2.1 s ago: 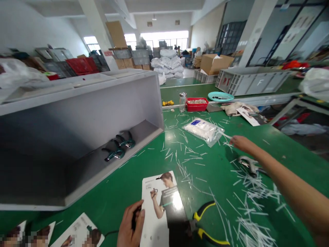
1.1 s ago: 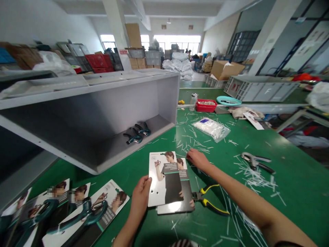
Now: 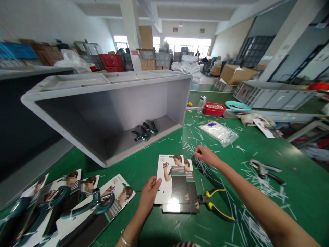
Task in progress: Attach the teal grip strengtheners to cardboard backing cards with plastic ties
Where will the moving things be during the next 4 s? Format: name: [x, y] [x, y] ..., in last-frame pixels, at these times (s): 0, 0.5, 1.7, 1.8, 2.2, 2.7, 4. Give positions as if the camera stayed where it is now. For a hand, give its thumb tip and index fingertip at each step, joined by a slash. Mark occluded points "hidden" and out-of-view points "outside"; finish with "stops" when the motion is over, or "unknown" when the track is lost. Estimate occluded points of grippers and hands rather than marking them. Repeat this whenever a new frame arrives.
printed backing card: [172, 180] [172, 180] [159, 183] [160, 183] [161, 181] [158, 179] hidden
white plastic zip tie: [196, 153] [194, 174] [176, 172] [177, 175] [175, 177] [169, 174] [165, 179]
left hand: [162, 180]/[162, 179] [162, 181]/[162, 180] [149, 179]/[150, 173] [151, 178]/[152, 172] [152, 176]/[152, 170] [156, 180]/[153, 180] unknown
right hand: [195, 154]/[196, 155] [192, 164]/[191, 166] [172, 172]/[172, 172] [172, 174]/[171, 173] [171, 176]/[170, 173] [169, 175]/[165, 174] [163, 182]/[161, 179]

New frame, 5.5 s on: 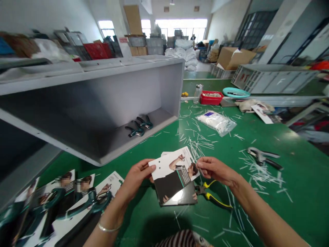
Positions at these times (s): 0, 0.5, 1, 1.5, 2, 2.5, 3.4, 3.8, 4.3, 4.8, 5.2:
printed backing card: [174, 176] [165, 178] [165, 179] [168, 178] [168, 179] [167, 181] [168, 170] [171, 173] stops
teal grip strengthener: [136, 131] [136, 131] [136, 131] [136, 131] [136, 131] [136, 131] [136, 131] [136, 131] [139, 136] [167, 160] [174, 175]
white plastic zip tie: [197, 163] [172, 158] [168, 158] [163, 156] [161, 157] [159, 161] [145, 169] [161, 185] [161, 185] [161, 185] hidden
left hand: [155, 166]/[156, 163] [150, 169]/[153, 166] [155, 166]/[158, 163] [155, 162]/[158, 160] [152, 183]/[155, 183] [158, 174]/[160, 169] [151, 177]/[149, 172] [141, 163]/[143, 162] [140, 143]/[141, 138] [161, 151]/[163, 149] [169, 164]/[171, 164]
right hand: [198, 164]/[200, 168] [176, 164]/[178, 167] [163, 159]/[165, 160] [162, 160]/[163, 161] [161, 162]/[162, 162] [160, 165]/[158, 164] [175, 158]/[171, 154] [175, 167]/[174, 170] [180, 157]/[179, 160] [174, 165]/[181, 160] [182, 178]/[183, 175]

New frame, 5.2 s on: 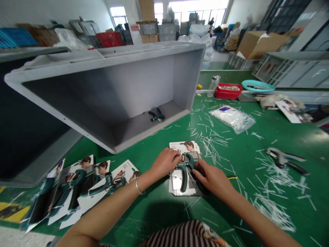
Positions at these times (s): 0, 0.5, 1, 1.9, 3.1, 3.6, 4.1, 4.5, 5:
left hand: [182, 158]/[184, 158] [186, 159]/[187, 158] [185, 160]/[185, 161] [184, 162]/[185, 164] [172, 177]/[174, 175] [177, 177]/[180, 176] [177, 178]/[178, 178] stops
right hand: [194, 172]/[195, 170] [187, 167]/[187, 168] [186, 166]/[186, 170] [186, 165]/[185, 168] [186, 181]/[184, 182] [183, 177]/[182, 179] stops

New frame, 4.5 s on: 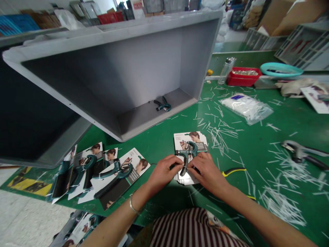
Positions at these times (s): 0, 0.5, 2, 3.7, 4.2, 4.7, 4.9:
yellow-handled cutting pliers: [232, 178] [232, 178] [232, 178] hidden [222, 170] [209, 160] [208, 160]

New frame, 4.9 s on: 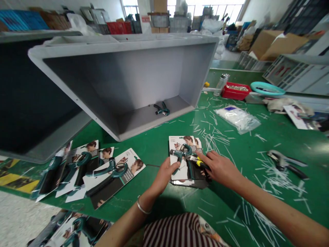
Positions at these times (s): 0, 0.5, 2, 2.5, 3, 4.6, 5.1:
printed backing card: [186, 158] [189, 159] [119, 165] stops
printed backing card: hidden hidden [205, 152] [205, 152] [205, 152] [171, 142] [177, 150]
teal grip strengthener: [184, 156] [188, 157] [121, 156] stops
yellow-handled cutting pliers: [202, 163] [203, 174] [211, 202] stops
white plastic zip tie: hidden hidden [230, 168] [226, 159] [207, 158] [183, 152] [178, 153]
right hand: [206, 164]/[197, 151] [211, 178]/[198, 162] [236, 166]/[238, 167] [242, 155]/[239, 158] [205, 161]/[202, 164] [177, 150]/[174, 151] [174, 152]/[172, 154]

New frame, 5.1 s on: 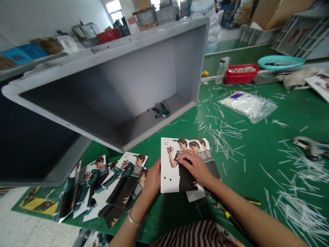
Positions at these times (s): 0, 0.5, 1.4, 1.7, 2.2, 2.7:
printed backing card: [178, 165] [178, 168] [181, 171] [185, 172] [195, 170] [201, 171]
white plastic zip tie: hidden hidden hidden hidden [214, 142] [232, 148]
left hand: [169, 171]/[167, 164] [172, 171]/[172, 168] [165, 165]/[166, 159] [173, 168]/[169, 158] [177, 164]/[177, 157] [171, 159]/[171, 154]
right hand: [179, 160]/[177, 162] [181, 159]/[178, 160] [179, 170]/[176, 168] [186, 165]/[184, 166] [219, 144]/[222, 147] [233, 143]/[233, 147]

